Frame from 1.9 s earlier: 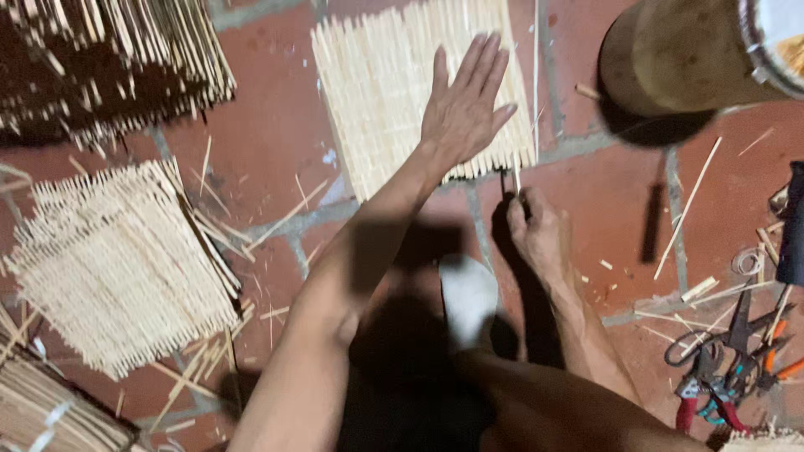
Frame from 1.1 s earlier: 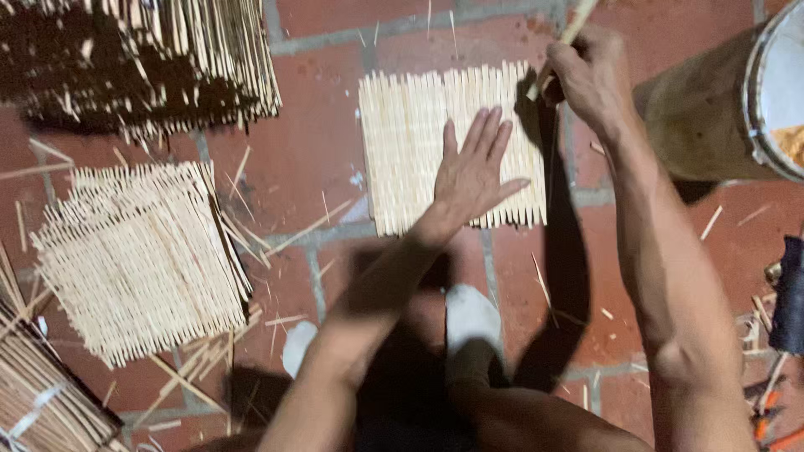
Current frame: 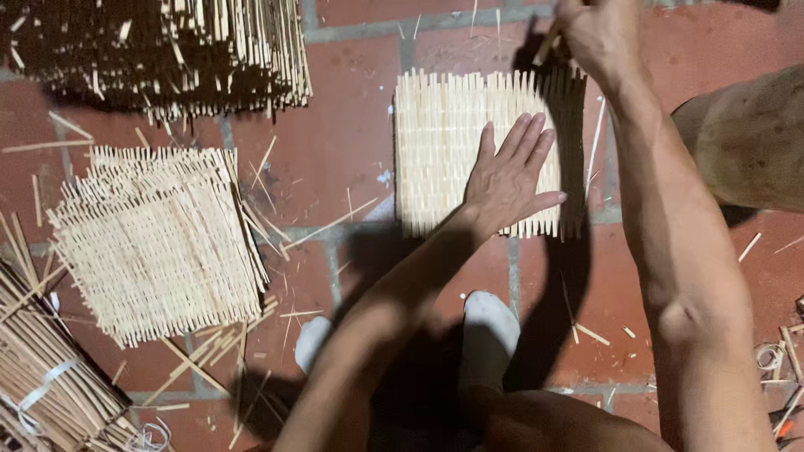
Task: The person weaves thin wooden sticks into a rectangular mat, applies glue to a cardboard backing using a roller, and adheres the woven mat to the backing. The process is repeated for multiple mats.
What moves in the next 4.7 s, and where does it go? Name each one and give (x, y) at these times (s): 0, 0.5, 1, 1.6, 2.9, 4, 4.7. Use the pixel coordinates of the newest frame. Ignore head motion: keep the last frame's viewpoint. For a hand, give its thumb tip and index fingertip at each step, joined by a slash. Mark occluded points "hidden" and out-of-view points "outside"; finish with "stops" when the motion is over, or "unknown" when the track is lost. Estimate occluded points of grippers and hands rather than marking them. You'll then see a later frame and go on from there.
flat bamboo strip: (557, 28) (532, 38) (520, 24) (495, 28) (451, 27) (540, 34) (514, 49)
left hand: (564, 197)/(545, 128) (539, 200)/(521, 135) (541, 195)/(520, 128) (525, 196)/(501, 130) (500, 193)/(484, 143) (521, 184)/(492, 124) (548, 192)/(532, 128)
right hand: (558, 4)/outside (533, 29)/(536, 16) (517, 17)/(516, 10) (484, 36)/(487, 33) (448, 2)/(447, 10) outside/(550, 7) (515, 36)/(524, 42)

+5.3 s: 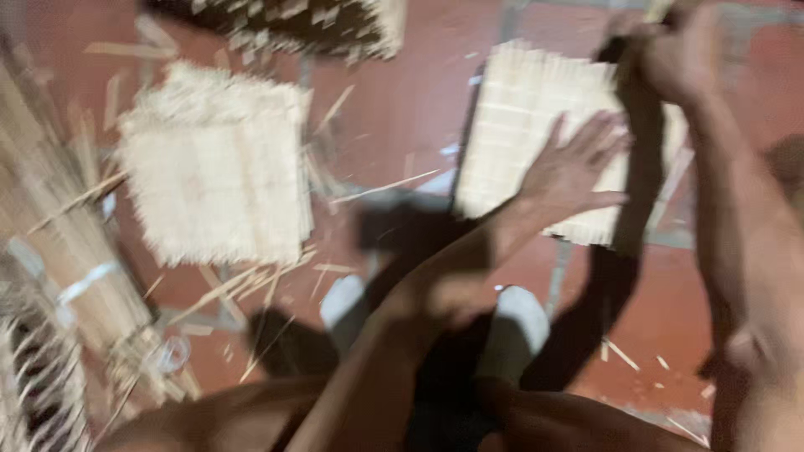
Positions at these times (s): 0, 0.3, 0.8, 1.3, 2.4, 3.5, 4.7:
flat bamboo strip: (647, 28) (726, 32) (694, 53) (707, 48) (725, 110) hidden hidden
left hand: (623, 202)/(624, 134) (629, 205)/(624, 142) (632, 221)/(629, 154) (635, 214)/(631, 143) (577, 161)/(577, 109) (470, 116)/(452, 90) (466, 134)/(475, 95)
right hand: (645, 22)/(638, 17) outside/(724, 6) (684, 37)/(675, 42) (708, 6)/(696, 14) (709, 111)/(700, 114) (658, 187)/(651, 176) (653, 169)/(655, 151)

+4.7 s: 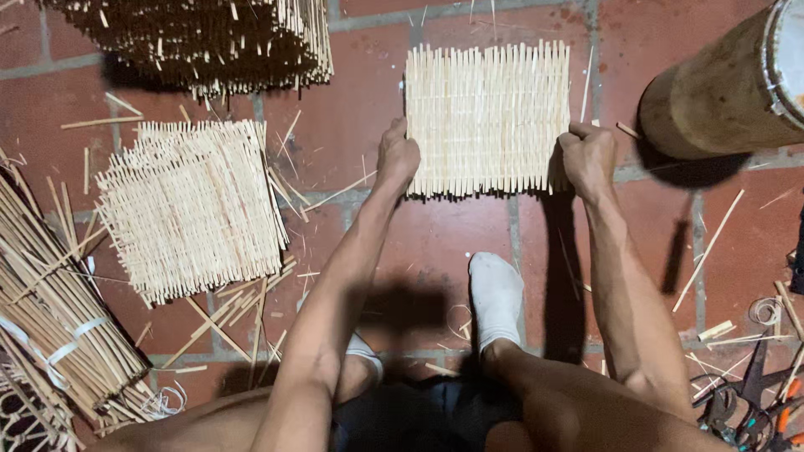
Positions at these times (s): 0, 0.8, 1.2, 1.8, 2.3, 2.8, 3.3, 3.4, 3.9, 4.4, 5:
woven stick mat: (486, 121) (430, 259) (431, 262) stops
glue roller with black handle: hidden outside outside (783, 52) outside outside outside outside (516, 111) (466, 92) (429, 73)
left hand: (407, 139)/(408, 107) (369, 250)/(376, 238) (365, 229)/(351, 222) (385, 194)/(380, 194) (408, 150)/(398, 146) (416, 146)/(407, 136) (411, 146)/(409, 133) (411, 151)/(411, 138) (416, 159)/(414, 149) (409, 162)/(407, 152) (405, 164)/(400, 156)
right hand: (567, 136)/(565, 122) (496, 273)/(494, 266) (770, 215)/outside outside outside outside outside (746, 111)/(734, 118) (617, 114)/(622, 94) (539, 64)/(575, 55) (488, 45)/(512, 31)

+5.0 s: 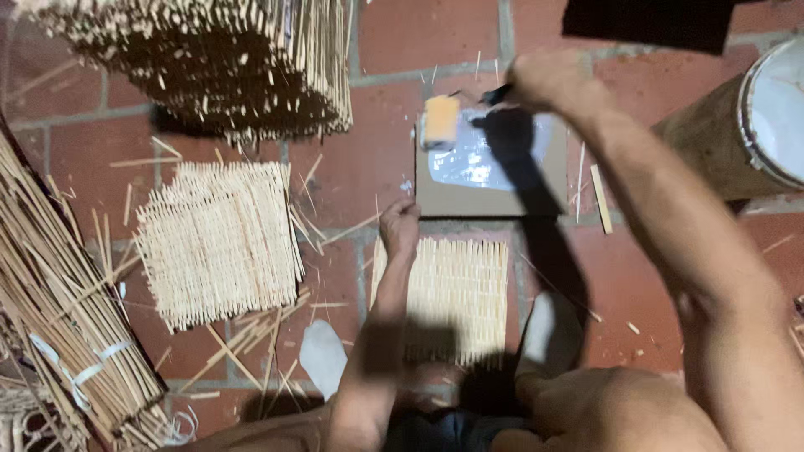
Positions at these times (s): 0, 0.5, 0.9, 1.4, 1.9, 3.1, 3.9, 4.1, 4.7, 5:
glue roller with black handle: (441, 123) (459, 102) (433, 171) (493, 190) (574, 201) (525, 112) (573, 139) (544, 164) (544, 176) (440, 166)
left hand: (418, 202)/(414, 195) (425, 193)/(421, 189) (421, 190)/(416, 179) (400, 181)/(401, 175) (420, 195)/(414, 187) (425, 194)/(424, 188) (428, 194)/(428, 190) (427, 193)/(426, 188) (430, 192)/(430, 185) (397, 187)/(395, 176)
right hand: (495, 99)/(517, 86) (502, 156)/(516, 153) (483, 225)/(500, 226) (585, 156)/(596, 154) (607, 271)/(606, 260) (590, 110)/(610, 94) (617, 191)/(638, 196) (600, 211)/(613, 206) (630, 183)/(636, 172) (523, 160)/(530, 135)

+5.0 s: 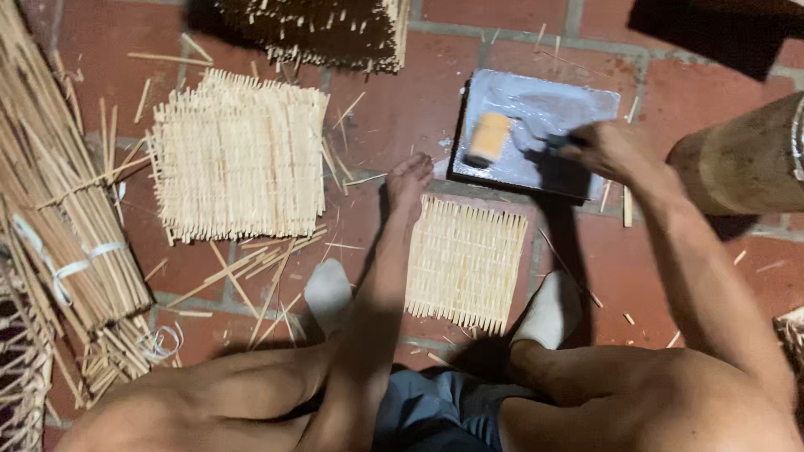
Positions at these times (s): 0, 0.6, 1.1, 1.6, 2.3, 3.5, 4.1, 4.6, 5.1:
woven stick mat: (459, 262) (459, 262) (459, 262) (452, 262) (510, 195) (524, 157) (520, 151) (497, 158) (497, 159)
glue roller with black handle: (487, 138) (652, 213) outside outside stops
cardboard backing sheet: (534, 134) (534, 134) (534, 134) (534, 134) (534, 134) hidden hidden hidden (489, 162)
left hand: (428, 154)/(426, 143) (423, 156)/(423, 142) (379, 214)/(364, 218) (381, 228)/(375, 221) (399, 172)/(404, 161) (417, 155)/(417, 146) (428, 147)/(429, 145) (409, 153)/(406, 152) (411, 152)/(412, 149)
right hand: (560, 153)/(570, 130) (729, 264)/(744, 248) outside (533, 254)/(526, 256) (606, 218)/(599, 220) (566, 198)/(568, 185) (575, 186)/(577, 179) (553, 189)/(554, 185) (558, 183)/(558, 180)

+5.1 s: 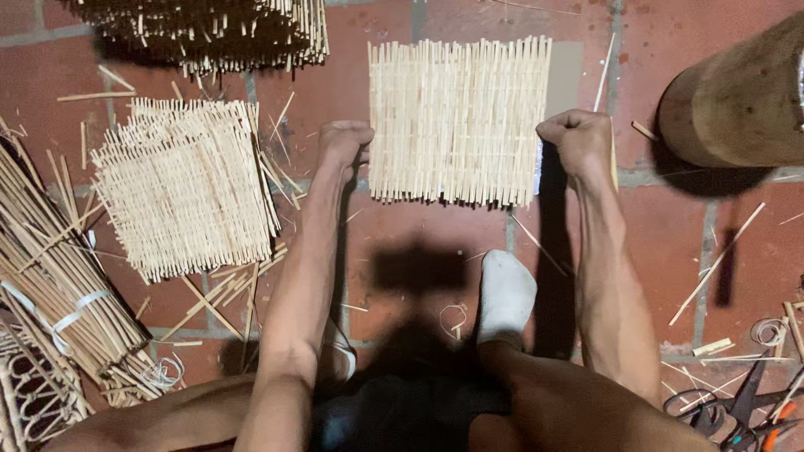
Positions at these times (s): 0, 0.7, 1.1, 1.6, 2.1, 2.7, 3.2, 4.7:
woven stick mat: (457, 123) (489, 134) (480, 136) (495, 129) (500, 133) (502, 135) (495, 135) (503, 134)
cardboard backing sheet: (457, 123) (492, 138) (485, 141) (494, 131) (497, 135) (500, 138) (496, 137) hidden
left hand: (372, 128)/(374, 124) (405, 140)/(405, 135) (395, 175)/(385, 159) (404, 203)/(399, 193) (409, 204)/(413, 211) (399, 209)/(403, 208) (409, 212)/(406, 204) (406, 149)/(396, 136)
right hand: (543, 133)/(542, 129) (595, 153)/(598, 150) (553, 212)/(559, 211) (560, 209)/(564, 203) (567, 208)/(571, 203) (578, 208)/(579, 204) (571, 216)/(576, 205) (607, 155)/(599, 165)

